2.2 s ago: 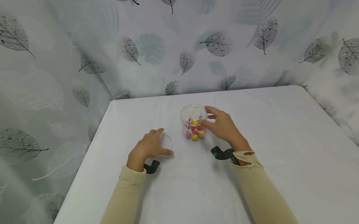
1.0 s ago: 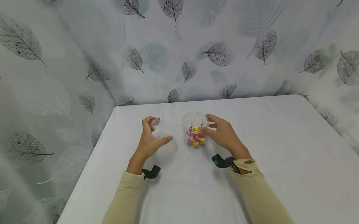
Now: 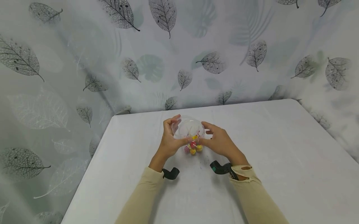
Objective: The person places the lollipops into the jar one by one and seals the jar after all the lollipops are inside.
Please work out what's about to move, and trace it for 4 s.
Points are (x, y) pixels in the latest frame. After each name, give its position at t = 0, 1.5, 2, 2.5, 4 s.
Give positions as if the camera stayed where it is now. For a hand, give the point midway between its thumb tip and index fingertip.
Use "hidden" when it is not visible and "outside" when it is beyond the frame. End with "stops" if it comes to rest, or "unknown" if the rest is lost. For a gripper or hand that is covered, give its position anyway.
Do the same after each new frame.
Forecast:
right hand: (201, 131) (200, 130) (189, 131) stops

